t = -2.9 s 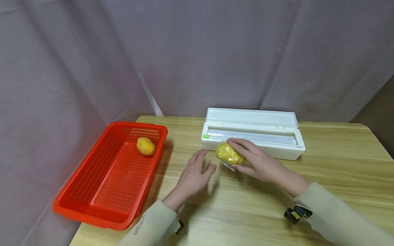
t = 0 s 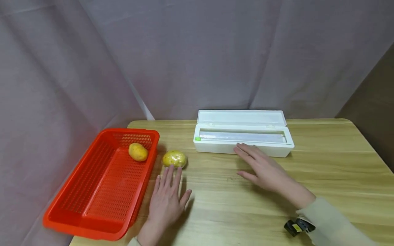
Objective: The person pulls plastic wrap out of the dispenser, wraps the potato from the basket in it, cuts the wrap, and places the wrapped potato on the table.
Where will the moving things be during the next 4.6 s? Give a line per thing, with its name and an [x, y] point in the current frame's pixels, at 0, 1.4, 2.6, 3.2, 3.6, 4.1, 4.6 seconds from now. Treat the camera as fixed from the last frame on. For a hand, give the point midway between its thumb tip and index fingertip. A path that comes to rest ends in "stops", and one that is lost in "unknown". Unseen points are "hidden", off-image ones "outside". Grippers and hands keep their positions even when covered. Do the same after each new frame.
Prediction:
left hand: [192, 178] [216, 136] [213, 141] [215, 141] [214, 140] [213, 136] [212, 129]
right hand: [242, 159] [276, 140] [282, 144] [285, 144] [285, 142] [285, 137] [286, 128]

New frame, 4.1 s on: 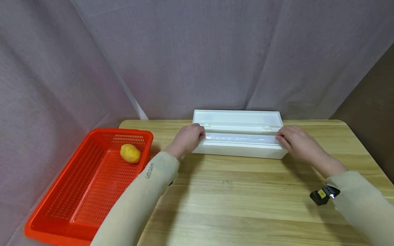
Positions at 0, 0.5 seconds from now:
right hand: [282, 138] [283, 130]

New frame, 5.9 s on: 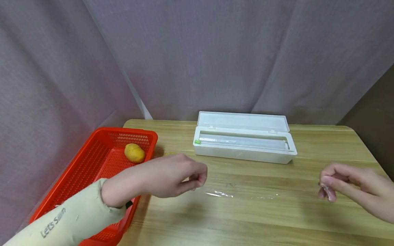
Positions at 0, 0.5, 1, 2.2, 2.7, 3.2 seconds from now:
clear plastic wrap sheet: [252, 176] [248, 185] [247, 184] [244, 186] stops
left hand: [203, 185] [207, 210] [208, 213] [211, 214] [210, 202] [200, 176]
right hand: [330, 183] [305, 208] [296, 222] [279, 193] [276, 195] [275, 195]

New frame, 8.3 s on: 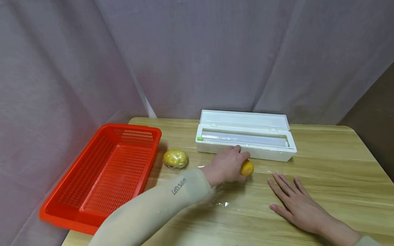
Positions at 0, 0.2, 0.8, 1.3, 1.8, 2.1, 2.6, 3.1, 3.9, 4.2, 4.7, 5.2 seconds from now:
clear plastic wrap sheet: [241, 186] [241, 186] [241, 186] [241, 186] [241, 186] [241, 186] [241, 186] [241, 184] [243, 185] [243, 183] [245, 176] [246, 170]
left hand: [252, 169] [252, 170] [253, 174] [253, 173] [246, 172] [232, 182] [214, 203] [210, 203] [207, 203] [208, 198] [211, 179] [212, 162]
right hand: [275, 192] [275, 192] [275, 192] [275, 192] [275, 192] [276, 191] [276, 190] [277, 204] [290, 223] [290, 217] [295, 196] [294, 176]

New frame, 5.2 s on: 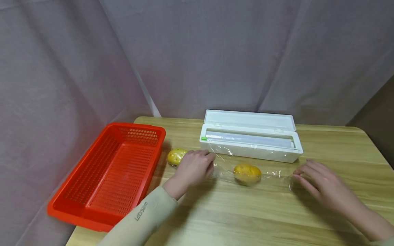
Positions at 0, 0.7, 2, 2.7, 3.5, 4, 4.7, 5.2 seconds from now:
yellow potato: [247, 174] [247, 174] [247, 174] [250, 172] [249, 173] [248, 171] [248, 168] [248, 166]
left hand: [215, 162] [217, 156] [239, 159] [255, 171] [253, 172] [252, 170] [250, 168] [251, 166]
right hand: [300, 178] [294, 162] [291, 171] [269, 168] [260, 173] [258, 172] [258, 169] [256, 166]

